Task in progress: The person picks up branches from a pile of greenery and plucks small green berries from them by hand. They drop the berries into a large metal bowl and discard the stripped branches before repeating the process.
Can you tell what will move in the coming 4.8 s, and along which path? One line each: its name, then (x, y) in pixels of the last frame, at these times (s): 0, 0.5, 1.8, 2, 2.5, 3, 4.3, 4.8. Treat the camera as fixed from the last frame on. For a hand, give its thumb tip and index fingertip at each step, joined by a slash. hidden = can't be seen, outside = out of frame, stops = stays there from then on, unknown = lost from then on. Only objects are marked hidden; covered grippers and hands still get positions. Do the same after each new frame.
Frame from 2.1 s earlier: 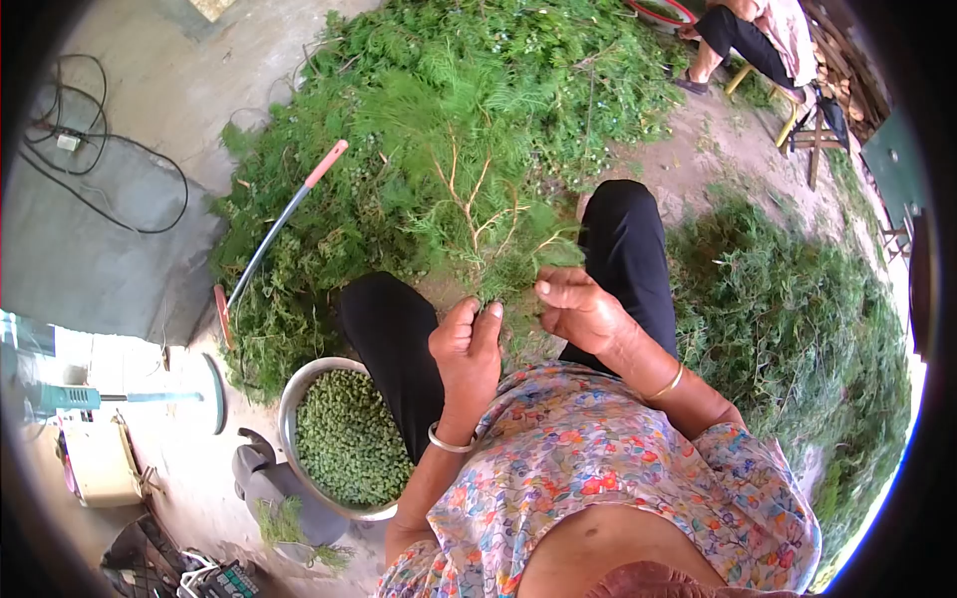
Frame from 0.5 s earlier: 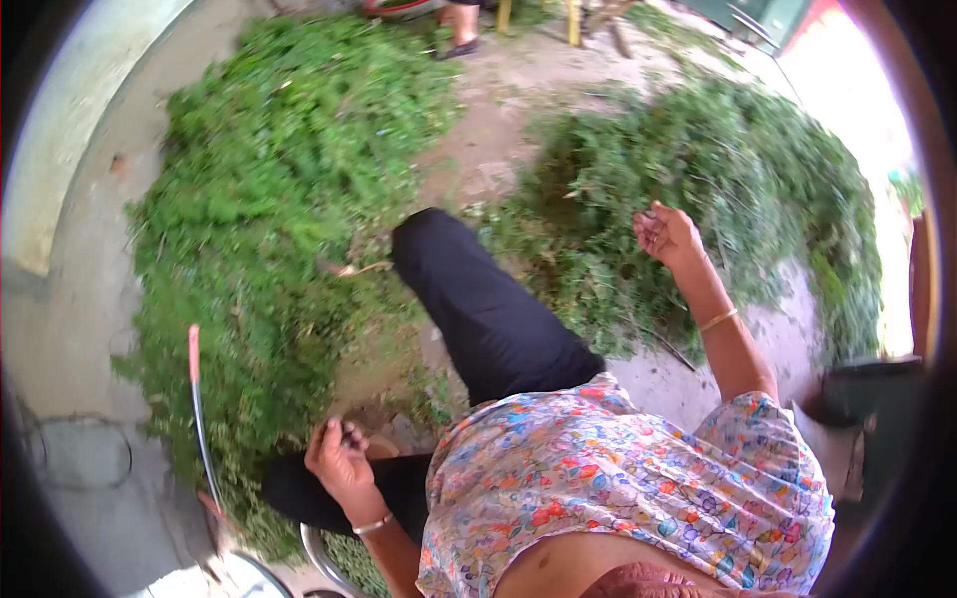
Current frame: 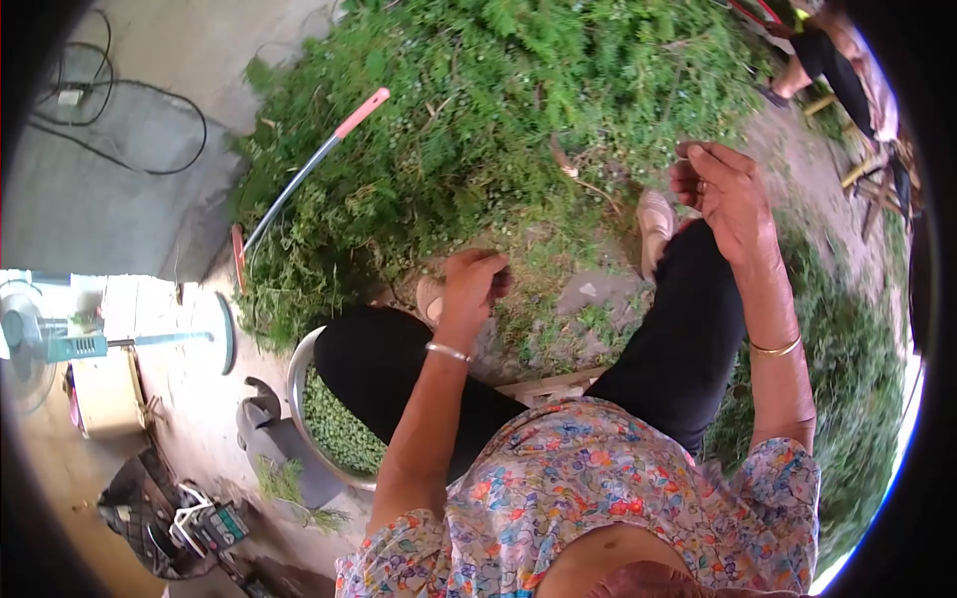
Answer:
small yellow-green cypress sprig: hidden hidden (449, 183) (456, 183) (436, 166) (468, 86) (524, 88) (514, 98)
left hand: (504, 256)/(505, 257) (454, 203)/(430, 189) (479, 202)/(477, 208) (475, 196)/(476, 199) (436, 174)/(441, 177) (453, 132)/(455, 127) (491, 120)/(487, 117) (472, 132)/(470, 133)
right hand: (696, 147)/(684, 154) (550, 146)/(549, 157) (553, 124)/(554, 138) (550, 123)/(551, 136) (558, 124)/(559, 136) (543, 122)/(543, 138) (532, 122)/(535, 132) (526, 130)/(528, 143)

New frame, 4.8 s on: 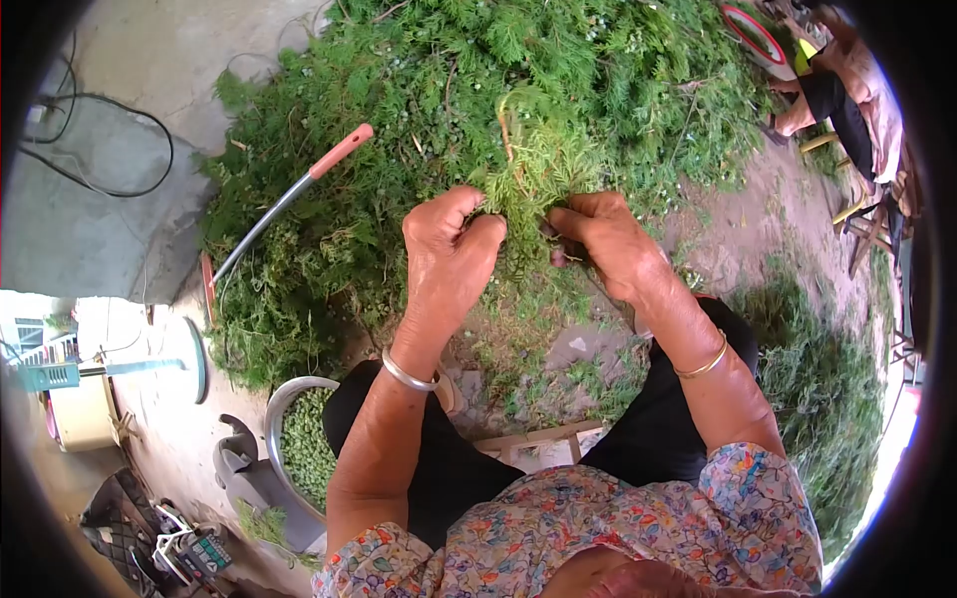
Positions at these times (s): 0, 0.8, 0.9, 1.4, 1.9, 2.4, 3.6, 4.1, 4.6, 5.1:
small yellow-green cypress sprig: (538, 176) (597, 164) (586, 173) (578, 183) (599, 189) (710, 193) hidden hidden hidden hidden
handful of green berries: hidden hidden hidden (537, 256) (548, 268) (396, 349) hidden hidden hidden hidden
left hand: (484, 221)/(481, 223) (518, 190)/(534, 204) (572, 221)/(562, 215) (551, 222)/(558, 234) (558, 246)/(569, 242) (367, 304)/(394, 326) (338, 455)/(337, 450) (379, 362)/(372, 362) (403, 298)/(404, 297) (324, 300)/(293, 296)
right hand: (547, 216)/(548, 232) (601, 190)/(586, 213) (584, 186)/(564, 205) (561, 211)/(565, 224) (593, 206)/(585, 216) (703, 201)/(678, 200) (796, 304)/(785, 291) (544, 260)/(541, 250) (519, 253)/(515, 245) (507, 261)/(514, 257)

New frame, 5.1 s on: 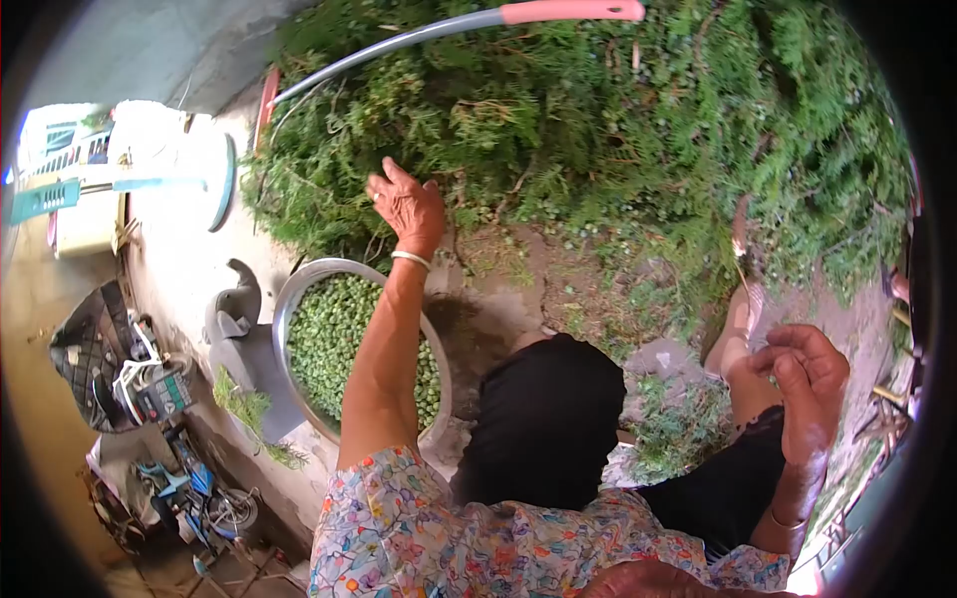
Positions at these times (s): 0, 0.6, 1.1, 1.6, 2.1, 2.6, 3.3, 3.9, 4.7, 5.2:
leafy bunch of cypress sprigs: (374, 187) (374, 187) (356, 185) (365, 185) (445, 174) (707, 259) (641, 262) stops
cypress branch with pale woody stem: hidden hidden hidden hidden hidden hidden (334, 209) (340, 207) (388, 187) (384, 177)
left hand: (427, 182)/(387, 161) (382, 190)/(322, 192) (359, 198)/(334, 189) (349, 186)/(348, 189) (454, 145)/(447, 152) (710, 251)/(687, 210) (349, 237)/(324, 225) (346, 228)/(336, 226) (399, 218)/(395, 213) (423, 214)/(413, 213)
right hand: (782, 354)/(773, 336) (766, 309)/(763, 305) (754, 298)/(752, 299) (770, 331)/(766, 325) (766, 361)/(761, 344) (739, 372)/(738, 348) (723, 331)/(722, 310) (722, 329)/(722, 306) (729, 345)/(730, 317) (735, 374)/(739, 341)

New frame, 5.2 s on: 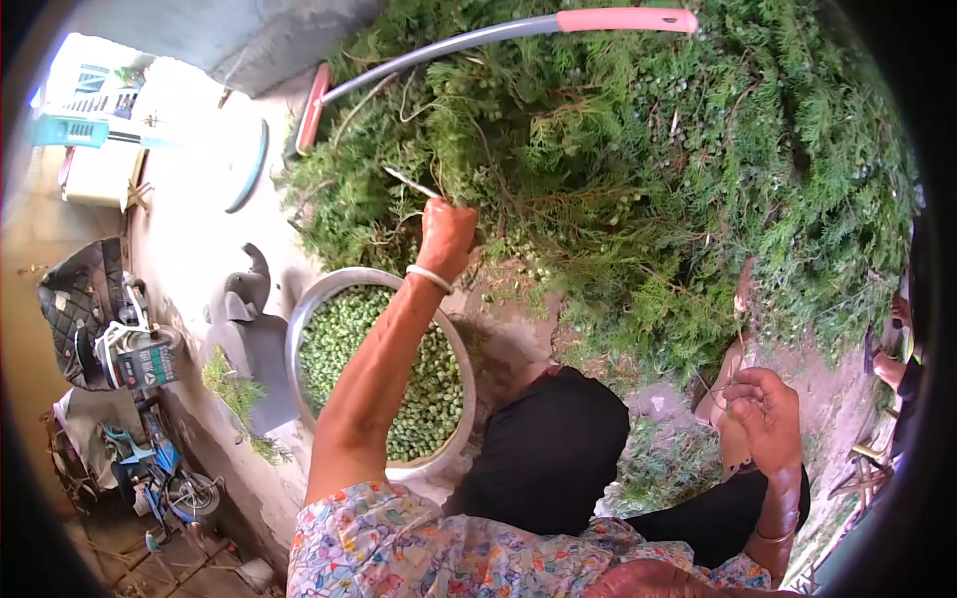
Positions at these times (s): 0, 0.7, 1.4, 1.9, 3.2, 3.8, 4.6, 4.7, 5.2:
cypress branch with pale woody stem: (437, 191) (671, 360) (721, 373) (707, 342) (774, 412) (788, 478) stops
floor squeegee with pink grip: (486, 34) (486, 34) (486, 34) (461, 91) (514, 47) stops
cypress branch with blue-green berry clusters: hidden hidden hidden hidden (870, 183) hidden (904, 329) (902, 311) (876, 309)
left hand: (469, 233)/(461, 231) (741, 307)/(713, 305) (741, 365)/(738, 344) (608, 69)/(592, 81) (852, 148)/(839, 146) (890, 392)/(862, 388) (821, 434)/(837, 395) (862, 391)/(873, 357) (872, 328)/(872, 286)
right hand: (736, 403)/(741, 376) (815, 407)/(774, 382) (789, 389)/(803, 364) (760, 372)/(771, 349) (790, 385)/(800, 354) unknown

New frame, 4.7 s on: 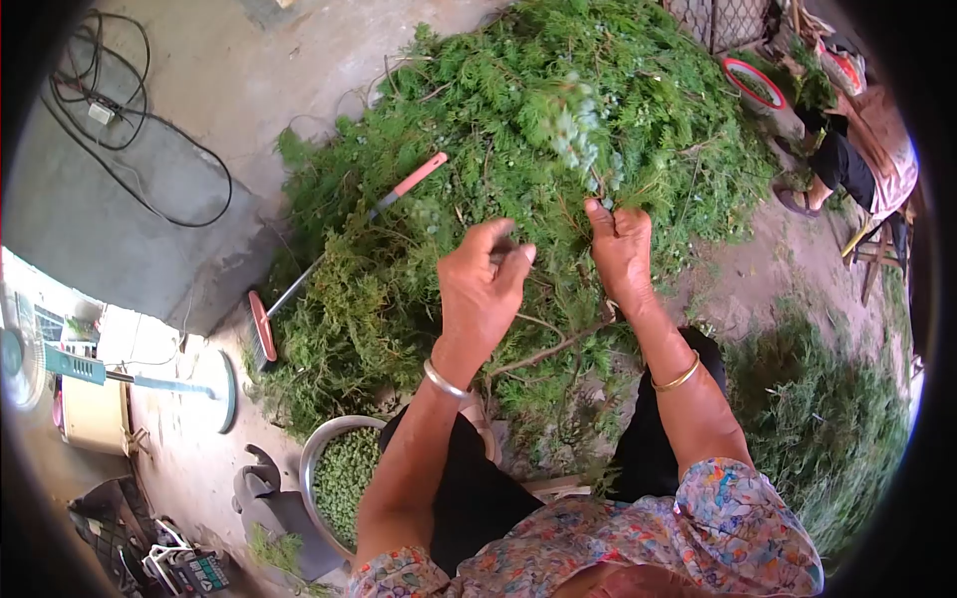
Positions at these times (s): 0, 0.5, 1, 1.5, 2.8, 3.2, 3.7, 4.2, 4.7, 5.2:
cypress branch with blue-green berry clusters: (592, 167) (550, 200) (570, 199) (529, 211) (521, 191) (543, 192) (555, 206) (501, 199) (538, 206) (529, 206)
left hand: (531, 253)/(518, 233) (519, 221)/(492, 209) (545, 250)/(532, 270) (537, 235)/(533, 231) (517, 234)/(513, 239) (539, 246)/(536, 236) (544, 251)/(542, 255) (492, 244)/(495, 258) (527, 252)/(538, 253) (525, 268)/(522, 273)
right hand: (592, 204)/(605, 238) (581, 238)/(585, 242) (575, 232)/(595, 254) (521, 278)/(560, 255) (607, 188)/(592, 188) (580, 220)/(591, 196) (579, 210)/(584, 207) (630, 199)/(615, 204) (569, 218)/(550, 229) (611, 190)/(609, 200)

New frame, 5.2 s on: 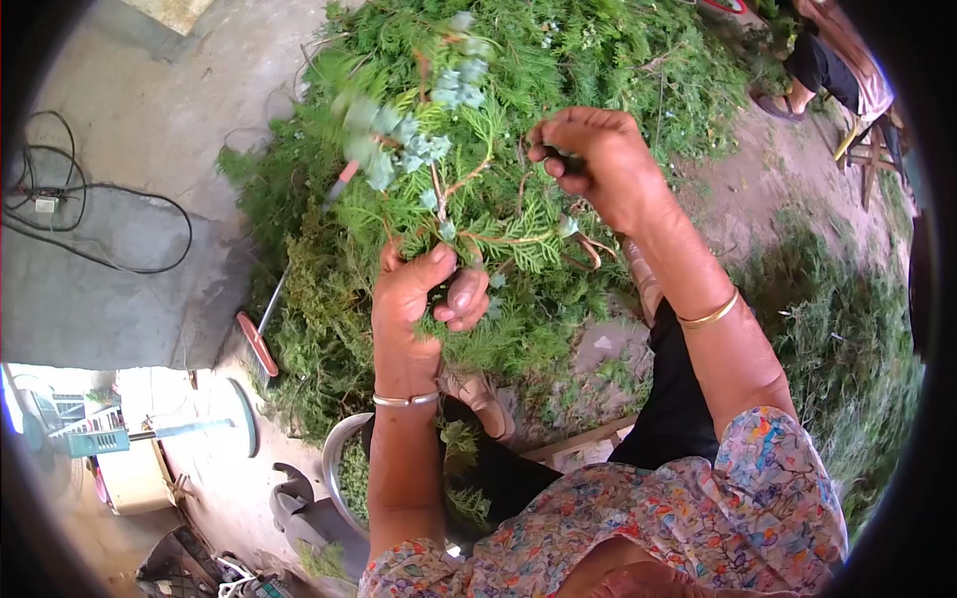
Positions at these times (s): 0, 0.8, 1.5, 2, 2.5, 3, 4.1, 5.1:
cypress branch with blue-green berry clusters: (434, 176) (471, 160) (421, 174) (469, 178) (503, 176) (498, 173) (505, 187) (367, 233)
handful of green berries: (568, 161) (559, 194) (551, 222) (581, 168) (552, 153) (574, 164) (651, 102) hidden
left hand: (444, 254)/(446, 259) (504, 219)/(502, 217) (436, 231)/(434, 231) (483, 245)/(483, 256) (524, 247)/(528, 247) (505, 244)/(526, 246) (510, 267)/(521, 273) (404, 266)/(409, 274)
right hand: (544, 128)/(546, 140) (518, 185)/(520, 197) (509, 185)/(517, 205) (548, 127)/(549, 135) (517, 164)/(535, 147) (557, 125)/(545, 138) (628, 63)/(626, 69) (185, 525)/(213, 487)

